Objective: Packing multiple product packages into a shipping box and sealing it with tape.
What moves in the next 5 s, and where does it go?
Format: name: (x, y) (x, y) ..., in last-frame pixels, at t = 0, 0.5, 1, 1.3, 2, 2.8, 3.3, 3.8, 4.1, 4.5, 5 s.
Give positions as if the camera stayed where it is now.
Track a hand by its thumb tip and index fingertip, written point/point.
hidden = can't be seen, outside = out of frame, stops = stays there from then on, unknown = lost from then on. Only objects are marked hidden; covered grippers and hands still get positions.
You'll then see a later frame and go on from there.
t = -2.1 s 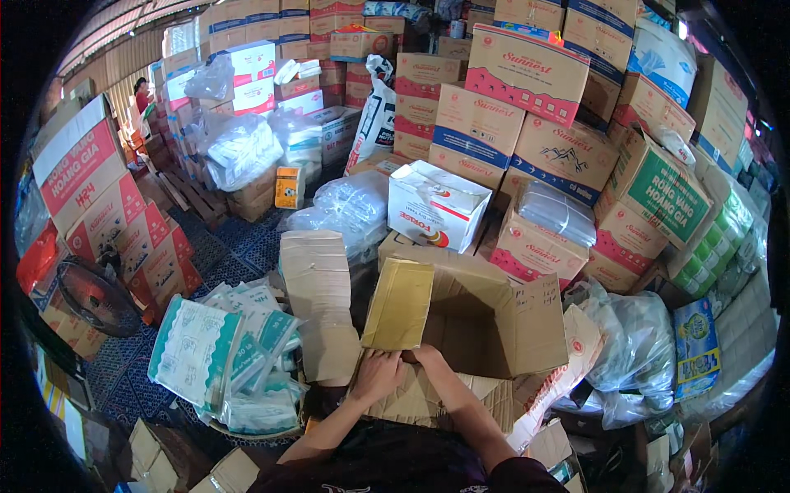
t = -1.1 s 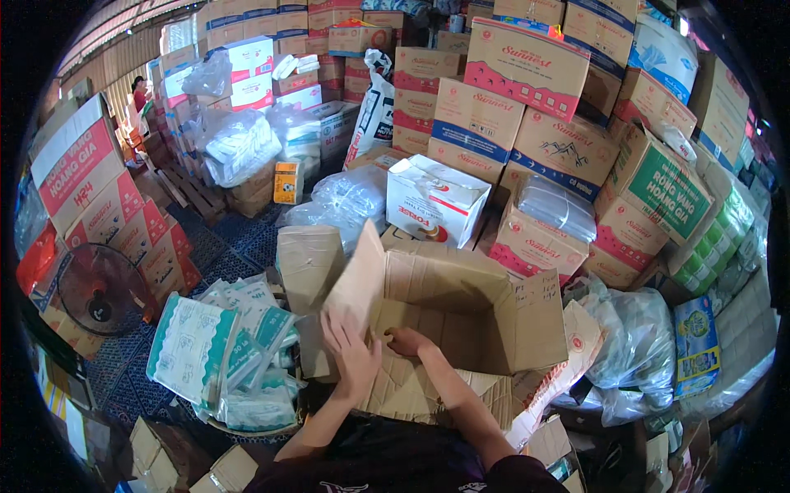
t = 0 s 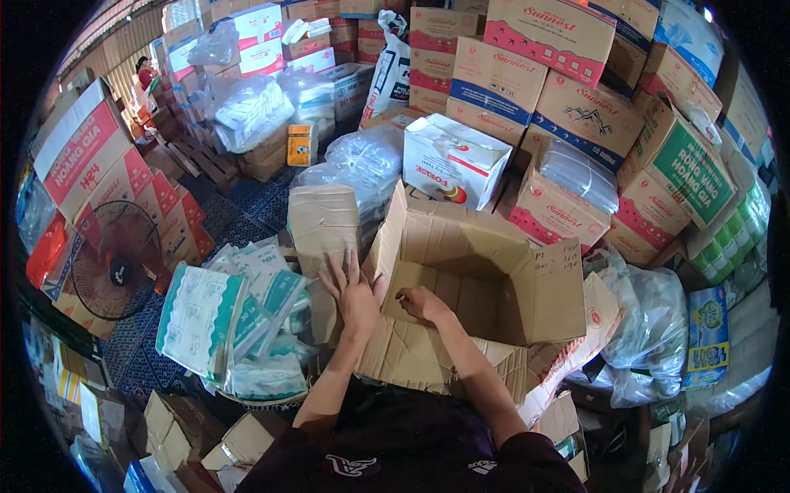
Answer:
left hand: (382, 279)/(357, 268) (376, 279)/(363, 275) (375, 278)/(362, 276) (374, 276)/(359, 273) (384, 276)/(376, 265) (378, 274)/(368, 245) (381, 266)/(374, 250) (375, 274)/(364, 258) (375, 270)/(361, 246) (398, 272)/(359, 246) (396, 271)/(357, 244)
right hand: (400, 302)/(396, 296) (400, 305)/(396, 300) (402, 308)/(399, 303) (403, 309)/(399, 304) (402, 311)/(399, 307) (403, 311)/(401, 307) (402, 313)/(400, 308) (401, 313)/(398, 308) (404, 315)/(402, 309) stops

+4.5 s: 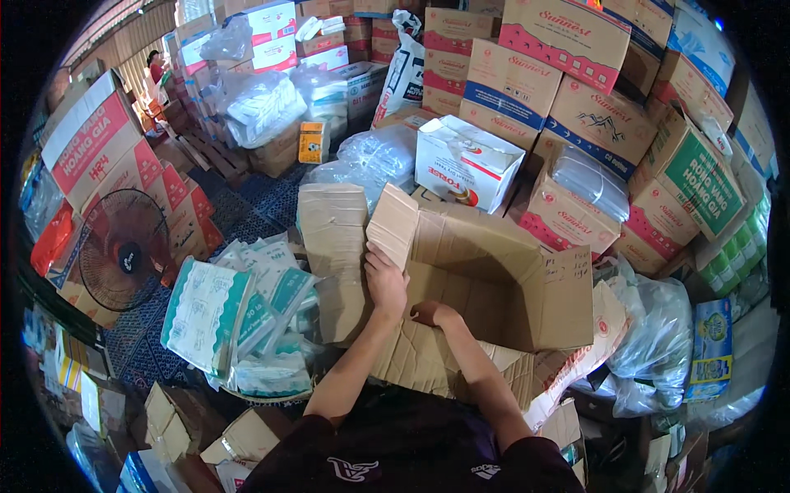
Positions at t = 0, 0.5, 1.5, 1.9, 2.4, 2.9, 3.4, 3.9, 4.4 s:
teal and white plastic pack: (209, 314) (209, 314) (209, 314) (209, 314) (209, 314) (218, 313) (219, 307) (264, 276) (398, 258)
left hand: (406, 272)/(369, 245) (405, 272)/(367, 243) (405, 273)/(380, 263) (429, 291)/(416, 283) (195, 304)/(182, 287) (170, 329)/(145, 360) (166, 329)/(156, 344) (182, 311)/(191, 278) (356, 279)/(325, 252)
right hand: (412, 316)/(410, 310) (410, 320)/(409, 312) (412, 322)/(412, 315) (418, 315)/(416, 314) (412, 321)/(412, 314) (423, 316)/(422, 312) (424, 316)/(421, 311) (411, 303)/(408, 297) (439, 276)/(432, 268)

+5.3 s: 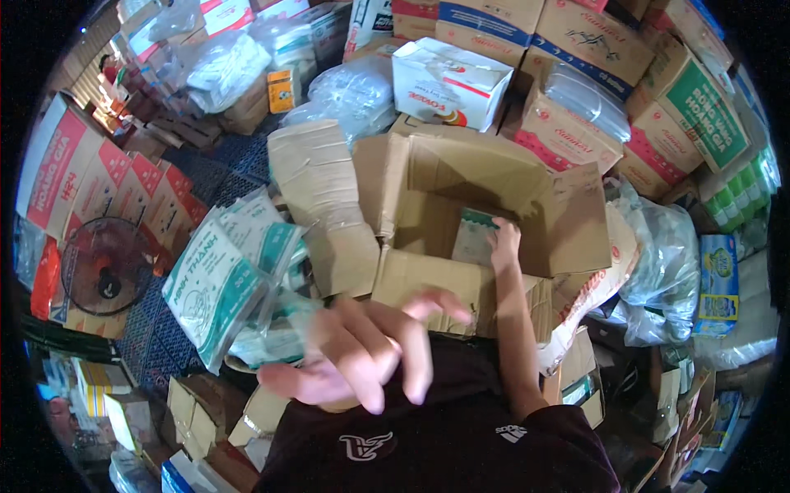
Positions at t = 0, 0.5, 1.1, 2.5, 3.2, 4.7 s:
left hand: (251, 363)/(368, 409) (233, 350)/(369, 431) (272, 353)/(386, 405) (446, 290)/(429, 275) (454, 289)/(438, 269) (189, 308)/(153, 327)
right hand: (495, 219)/(502, 220) (490, 223)/(498, 220) (455, 204)/(454, 198) (444, 268)/(439, 270) (476, 265)/(459, 245) (498, 266)/(496, 257)

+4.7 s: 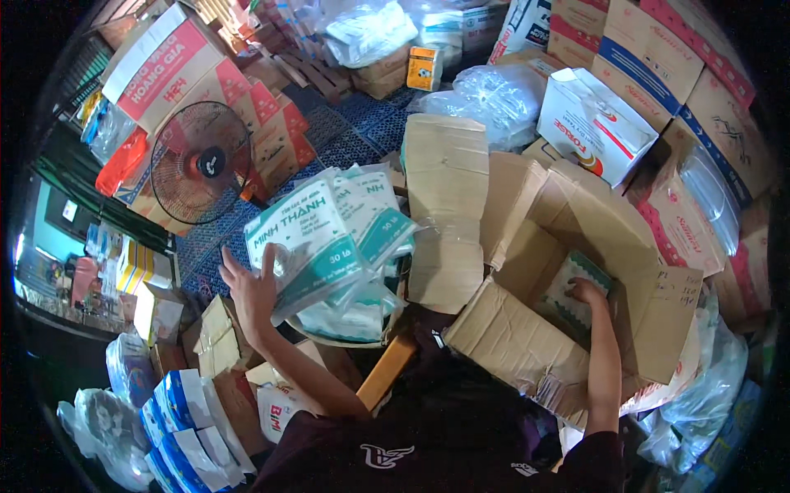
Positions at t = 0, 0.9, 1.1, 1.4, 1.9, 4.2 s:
teal and white plastic pack: (304, 246) (414, 183) (578, 231) (579, 265) (549, 256) (568, 261)
left hand: (263, 257)/(217, 259) (274, 238)/(278, 215) (478, 213)/(472, 207) (534, 252)/(523, 248) (526, 290)/(523, 271) (520, 300)/(513, 297)
right hand: (573, 322)/(575, 311) (577, 259)/(576, 255) (584, 258)/(577, 256) (585, 257)/(572, 251) (554, 276)/(562, 270) (548, 276)/(545, 268)

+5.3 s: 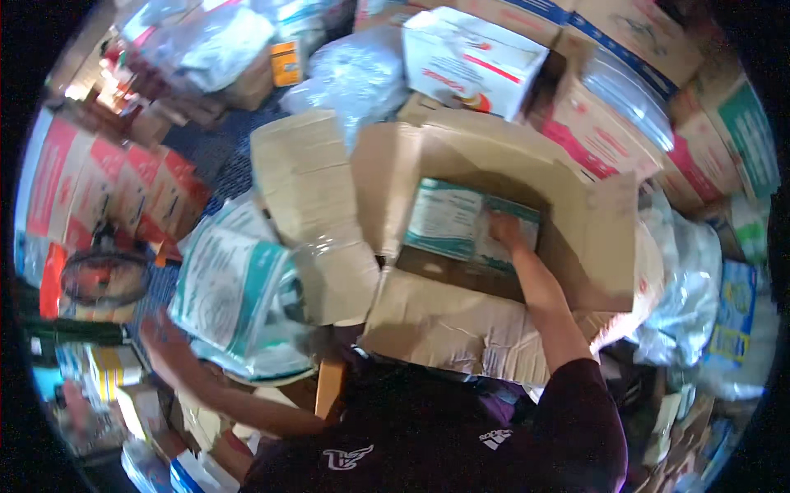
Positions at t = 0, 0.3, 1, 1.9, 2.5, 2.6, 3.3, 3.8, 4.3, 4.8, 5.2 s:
teal and white plastic pack: (228, 291) (246, 271) (218, 290) (355, 215) (523, 236) (523, 236) (534, 231) (523, 233) (529, 235) stops
teal and white plastic pack: (241, 218) (241, 218) (241, 218) (241, 218) (241, 218) (241, 218) (241, 247) (232, 261) (228, 192) (476, 222) (475, 216)
left hand: (170, 305)/(152, 308) (196, 287)/(176, 301) (163, 304)/(156, 312) (249, 264)/(244, 261) (322, 234)/(317, 222) (318, 234)/(315, 225) (229, 264)/(205, 273) (217, 277)/(207, 291) (222, 275)/(209, 278) (442, 245)/(428, 233) (447, 276)/(436, 241)
right hand: (496, 219)/(493, 203) (510, 228)/(503, 203) (500, 200)/(500, 180) (432, 224)/(411, 170) (571, 234)/(583, 222) (550, 239)/(557, 228) (504, 259)/(496, 224) (505, 236)/(496, 223) (501, 216)/(500, 203) (508, 209)/(493, 212) (498, 206)/(493, 207)

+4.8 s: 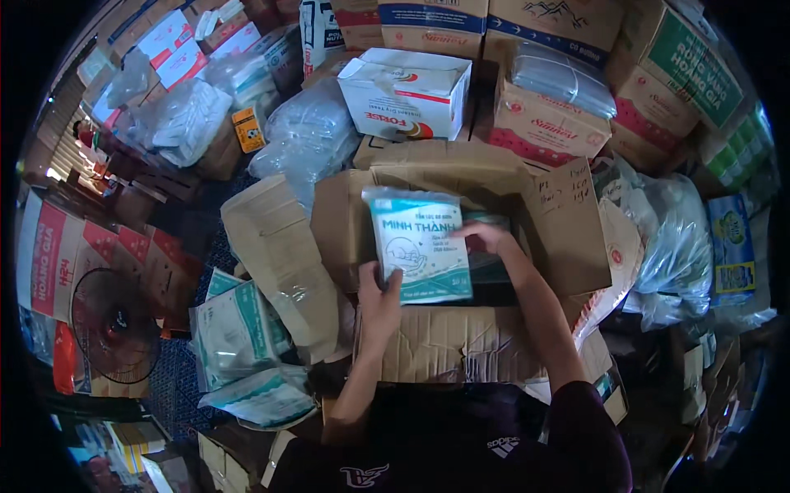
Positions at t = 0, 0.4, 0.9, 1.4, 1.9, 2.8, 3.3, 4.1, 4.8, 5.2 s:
teal and white plastic pack: (257, 394) (257, 394) (257, 394) (257, 394) (257, 394) (257, 394) (257, 394) (250, 381) (353, 368) (371, 295)
left hand: (399, 276)/(386, 269) (412, 302)/(393, 273) (419, 305)/(411, 284) (422, 305)/(417, 288) (422, 307)/(420, 294) (423, 307)/(422, 298) (260, 353)/(237, 337) (264, 401)/(257, 396) (319, 359)/(305, 351) (296, 321)/(288, 306)
right hand: (456, 227)/(445, 233) (450, 227)/(448, 229) (444, 260)/(446, 233) (448, 250)/(449, 223) (439, 260)/(422, 241) (456, 289)/(460, 290) (466, 283)/(470, 283) (465, 281)/(471, 282) (405, 362)/(360, 334) (405, 276)/(389, 240)

